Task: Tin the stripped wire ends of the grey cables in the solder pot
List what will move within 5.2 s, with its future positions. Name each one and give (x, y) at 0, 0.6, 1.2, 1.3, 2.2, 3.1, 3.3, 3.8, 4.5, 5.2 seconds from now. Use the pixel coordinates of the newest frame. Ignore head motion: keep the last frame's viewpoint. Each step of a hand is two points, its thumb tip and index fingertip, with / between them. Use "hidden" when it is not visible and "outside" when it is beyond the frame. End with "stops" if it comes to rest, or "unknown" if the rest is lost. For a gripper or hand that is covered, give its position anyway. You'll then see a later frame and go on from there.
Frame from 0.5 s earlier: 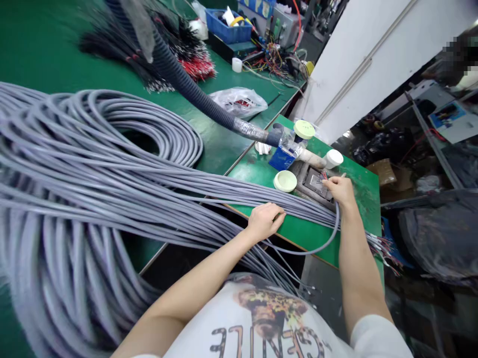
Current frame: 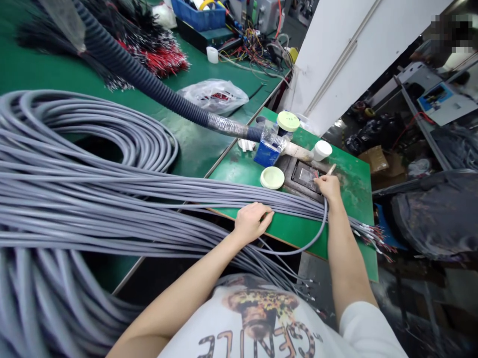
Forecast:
grey cable with stripped wire ends: (321, 231) (320, 232) (322, 247) (317, 253) (306, 268) (302, 267) (299, 264) (300, 265) (337, 241) (317, 206)
left hand: (272, 214)/(272, 214) (272, 215)/(272, 214) (279, 216)/(278, 216) (290, 222)/(288, 216) (298, 228)/(300, 220) (299, 247)/(299, 247) (295, 241)/(294, 243) (293, 236)/(292, 236) (280, 219)/(278, 213) (266, 216)/(266, 214)
right hand: (315, 179)/(316, 184) (316, 179)/(317, 185) (316, 207)/(318, 218) (310, 213)/(313, 224) (304, 237)/(305, 216) (329, 203)/(324, 213) (303, 220)/(305, 229) (301, 227)/(300, 237) (311, 204)/(307, 192) (283, 161)/(279, 163)

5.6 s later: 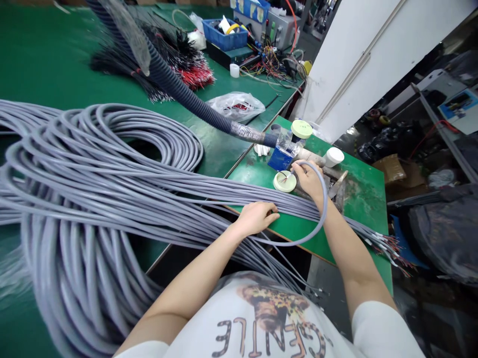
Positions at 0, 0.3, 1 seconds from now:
grey cable with stripped wire ends: (325, 209) (329, 206) (337, 206)
right hand: (294, 164)/(291, 167) (299, 162)/(295, 166) (337, 168)/(334, 171)

